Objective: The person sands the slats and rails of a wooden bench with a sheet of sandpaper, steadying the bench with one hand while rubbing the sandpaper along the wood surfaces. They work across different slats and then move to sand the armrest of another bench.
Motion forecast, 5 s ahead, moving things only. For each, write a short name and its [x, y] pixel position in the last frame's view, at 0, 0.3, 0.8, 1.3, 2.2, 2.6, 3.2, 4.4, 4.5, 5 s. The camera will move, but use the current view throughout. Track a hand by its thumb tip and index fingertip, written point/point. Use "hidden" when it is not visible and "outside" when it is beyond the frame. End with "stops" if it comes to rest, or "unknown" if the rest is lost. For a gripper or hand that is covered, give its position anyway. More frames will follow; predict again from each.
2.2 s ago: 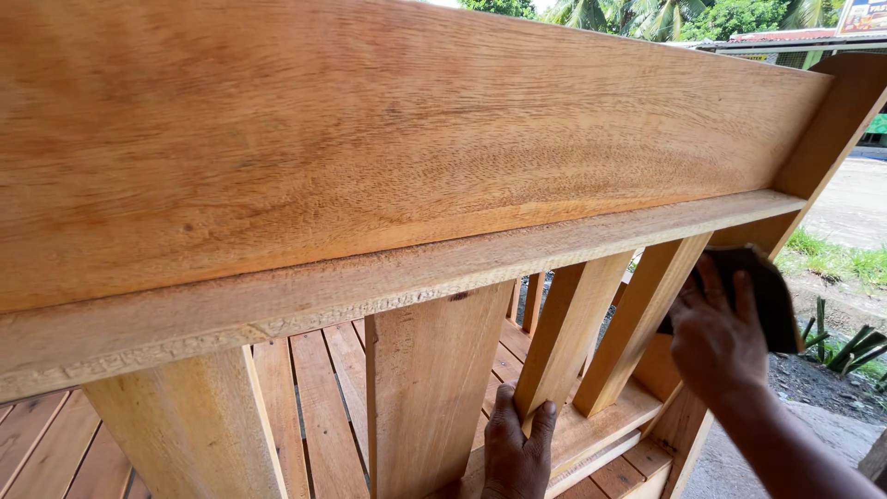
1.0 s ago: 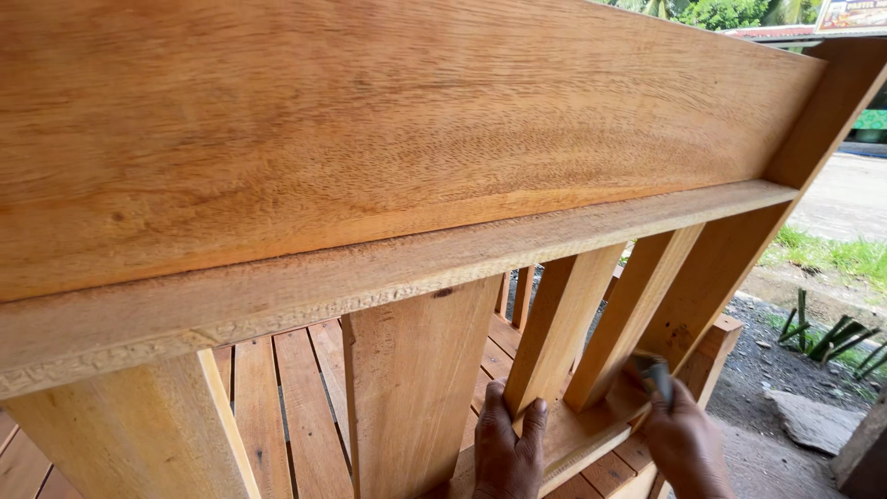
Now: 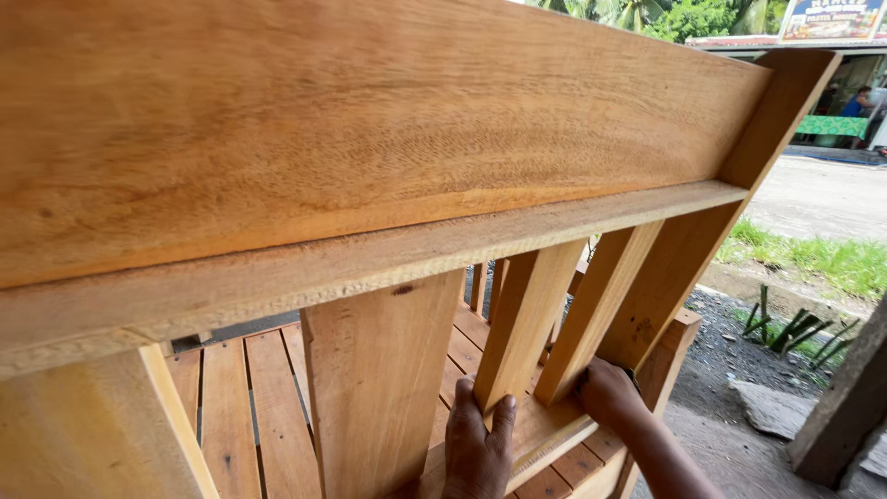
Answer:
dark grey sandpaper sheet: [624, 374] [624, 404] [613, 431] [625, 424] [582, 453] [578, 421] [587, 412] [567, 454] [579, 446] [572, 428]
right hand: [578, 379]/[573, 365] [588, 393]/[592, 371] [570, 415]/[597, 376] [577, 416]/[602, 377] [587, 392]/[594, 396] [595, 390]/[592, 394] [604, 378]/[608, 389] [574, 400]/[576, 403] [586, 390]/[588, 391] [588, 392]/[587, 389]

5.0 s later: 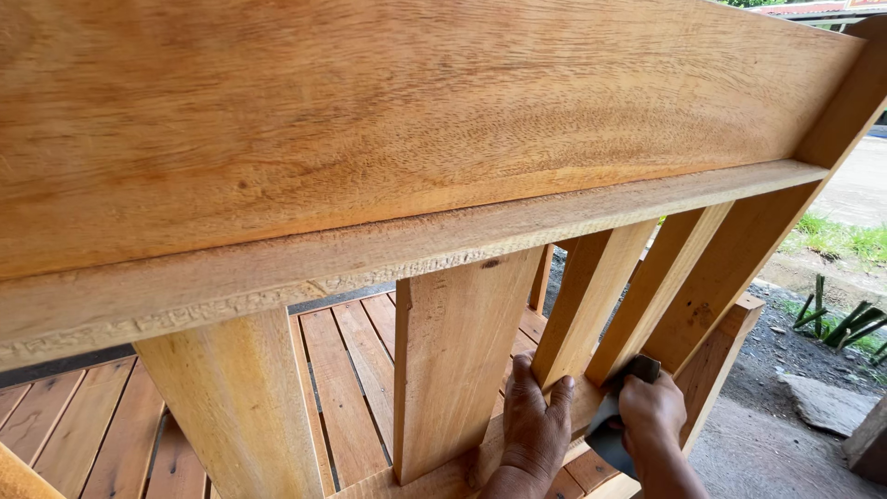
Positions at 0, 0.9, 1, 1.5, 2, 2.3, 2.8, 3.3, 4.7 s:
dark grey sandpaper sheet: [615, 413] [624, 377] [630, 360] [656, 325] [675, 297] [624, 371] [630, 363] [640, 349] [711, 255]
right hand: [634, 378]/[632, 375] [653, 345]/[659, 357] [664, 329]/[668, 339] [690, 297]/[694, 303] [711, 271]/[700, 282] [654, 348]/[642, 349] [682, 317]/[676, 330] [677, 317]/[671, 325] [737, 231]/[744, 228]

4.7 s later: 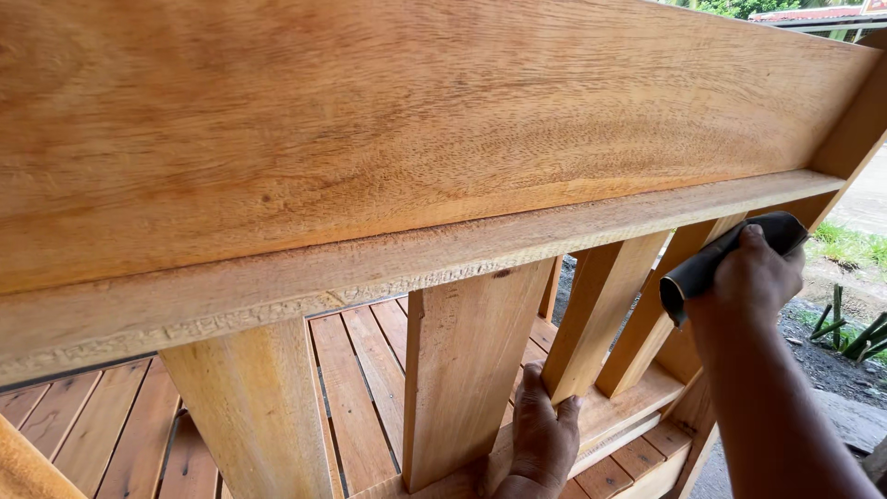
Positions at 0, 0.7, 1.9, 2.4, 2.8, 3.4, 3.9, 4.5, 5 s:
dark grey sandpaper sheet: [723, 263] [657, 354] [666, 327] [645, 364] [646, 376] [639, 375] [491, 400] [497, 312] [499, 304]
left hand: [575, 398]/[556, 373] [577, 392]/[557, 368] [578, 397]/[558, 368] [580, 397]/[555, 367] [582, 397]/[563, 370] [584, 410]/[534, 350] [463, 492]/[425, 415] [443, 390]/[464, 404] [446, 380]/[459, 390]
right hand: [750, 240]/[757, 237] [689, 337]/[693, 343] [706, 297]/[701, 298] [689, 325]/[683, 327] [682, 348]/[676, 350] [673, 350]/[679, 358] [468, 431]/[477, 406] [490, 352]/[462, 312] [489, 338]/[466, 298]

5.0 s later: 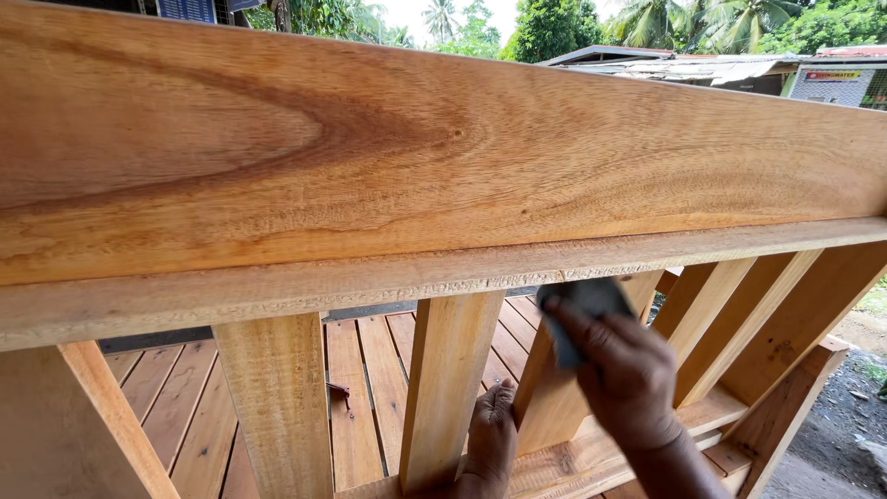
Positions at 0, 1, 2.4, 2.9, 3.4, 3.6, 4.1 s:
dark grey sandpaper sheet: [585, 316] [594, 308] [589, 313] [584, 318] [600, 299] [564, 375] [542, 412]
right hand: [572, 346]/[558, 308] [564, 338]/[557, 304] [566, 342]/[576, 332] [565, 357]/[562, 342] [576, 326]/[577, 308] [551, 398]/[532, 373] [532, 419]/[510, 386]

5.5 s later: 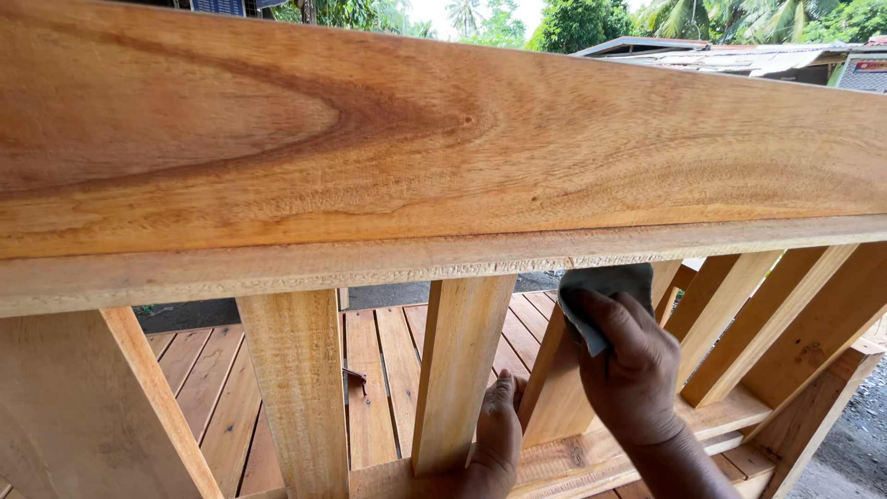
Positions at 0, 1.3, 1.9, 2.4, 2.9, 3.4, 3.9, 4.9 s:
dark grey sandpaper sheet: [604, 299] [498, 317] [472, 355] [491, 355] [365, 426] [382, 432] [363, 448] [349, 463]
left hand: [494, 374]/[520, 394] [415, 458]/[414, 429] [298, 427]/[269, 381] [298, 345]/[368, 356] [320, 375]/[365, 372] [347, 389]/[375, 384] [339, 377]/[370, 381] [327, 382]/[364, 381]
right hand: [580, 327]/[580, 307] [483, 360]/[473, 330] [483, 376]/[465, 353] [476, 374]/[474, 350] [358, 448]/[331, 431] [371, 447]/[345, 438] [347, 457]/[324, 447] [319, 472]/[303, 458]

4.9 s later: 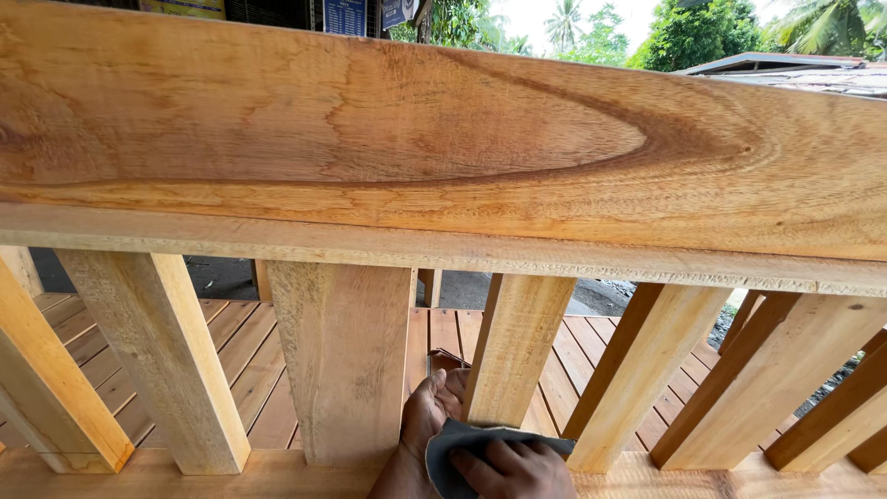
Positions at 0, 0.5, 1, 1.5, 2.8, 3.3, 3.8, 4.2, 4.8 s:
dark grey sandpaper sheet: [482, 450] [503, 455] [500, 444] [495, 448] [558, 496] outside outside outside outside
left hand: [442, 373]/[477, 379] [444, 367]/[473, 370] [448, 367]/[478, 371] [445, 366]/[468, 368] [447, 389]/[478, 382] [460, 379]/[489, 381] [469, 374]/[494, 376] [488, 375]/[513, 374] [510, 380]/[531, 382]
right hand: [455, 452]/[442, 436] [483, 481]/[454, 466] [489, 464]/[465, 444] [492, 461]/[469, 442] outside outside/[691, 491] outside outside outside

